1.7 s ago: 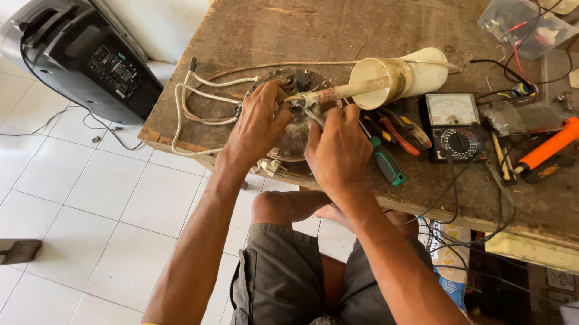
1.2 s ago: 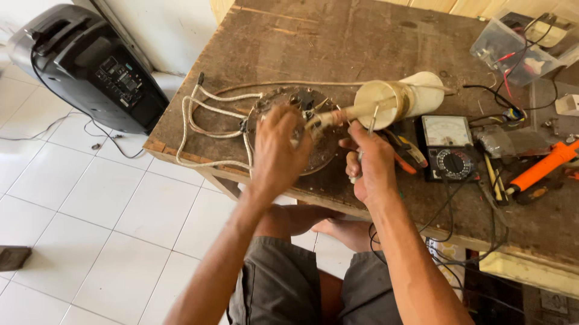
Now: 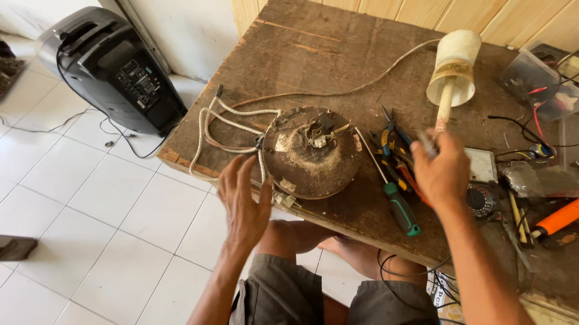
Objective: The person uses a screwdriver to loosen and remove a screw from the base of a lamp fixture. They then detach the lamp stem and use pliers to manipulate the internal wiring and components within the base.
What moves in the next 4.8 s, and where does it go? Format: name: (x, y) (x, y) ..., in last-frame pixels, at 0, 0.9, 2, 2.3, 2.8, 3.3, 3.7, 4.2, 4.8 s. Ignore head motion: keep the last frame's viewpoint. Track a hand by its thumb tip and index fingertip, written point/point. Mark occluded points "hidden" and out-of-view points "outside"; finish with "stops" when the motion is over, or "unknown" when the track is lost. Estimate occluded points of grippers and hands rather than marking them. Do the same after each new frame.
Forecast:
round rusty metal fixture base: (311, 152) (314, 151) (324, 163) stops
slim silver metal driver tool: (427, 144) (354, 173) (346, 155) (366, 148) (377, 156) (382, 145) (350, 169) (369, 157) (365, 152)
left hand: (269, 179)/(254, 158) (281, 147)/(275, 125) (328, 163)/(330, 123) (317, 154)/(322, 123) (320, 153)/(320, 126) (321, 156)/(320, 127) (331, 159)/(321, 125) (327, 156)/(322, 126) (321, 153)/(321, 126)
right hand: (416, 145)/(428, 133) (337, 173)/(340, 181) (345, 157)/(337, 123) (354, 151)/(350, 148) (351, 154)/(352, 156) (360, 143)/(365, 140) (340, 165)/(350, 149) (343, 152)/(344, 153) (341, 150)/(342, 150)

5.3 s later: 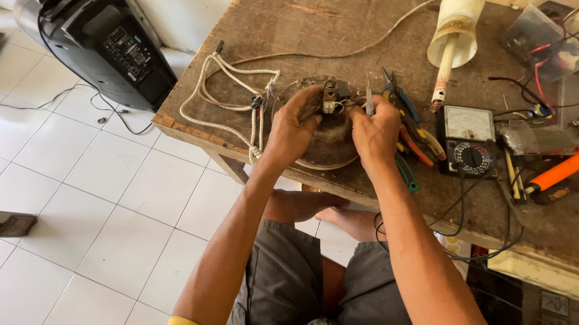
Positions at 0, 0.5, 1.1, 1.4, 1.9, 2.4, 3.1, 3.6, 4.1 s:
slim silver metal driver tool: (369, 105) (361, 117) (365, 112) (369, 110) (379, 117) (399, 128) (389, 137) (420, 133) (433, 174)
left hand: (321, 117)/(322, 85) (323, 116)/(327, 90) (311, 117)/(313, 92) (316, 119)/(319, 99) (324, 117)/(323, 109) (318, 109)/(317, 107) (319, 121)/(318, 110) (318, 117)/(319, 113) (313, 122)/(314, 109)
right hand: (353, 109)/(355, 108) (336, 117)/(343, 110) (343, 110)/(347, 103) (347, 107)/(350, 101) (358, 116)/(359, 109) (384, 131)/(391, 119) (386, 149)/(397, 121) (418, 148)/(425, 128) (439, 183)/(436, 170)

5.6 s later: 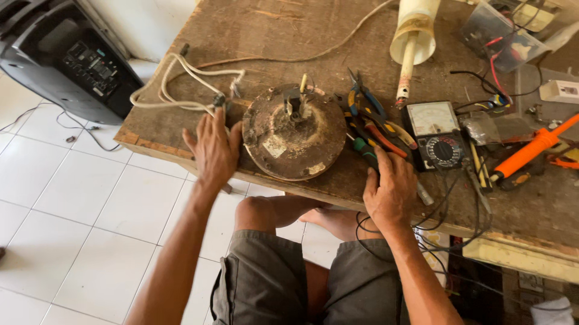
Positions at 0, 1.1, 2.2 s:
left hand: (240, 125)/(220, 109) (258, 158)/(240, 137) (262, 163)/(238, 136)

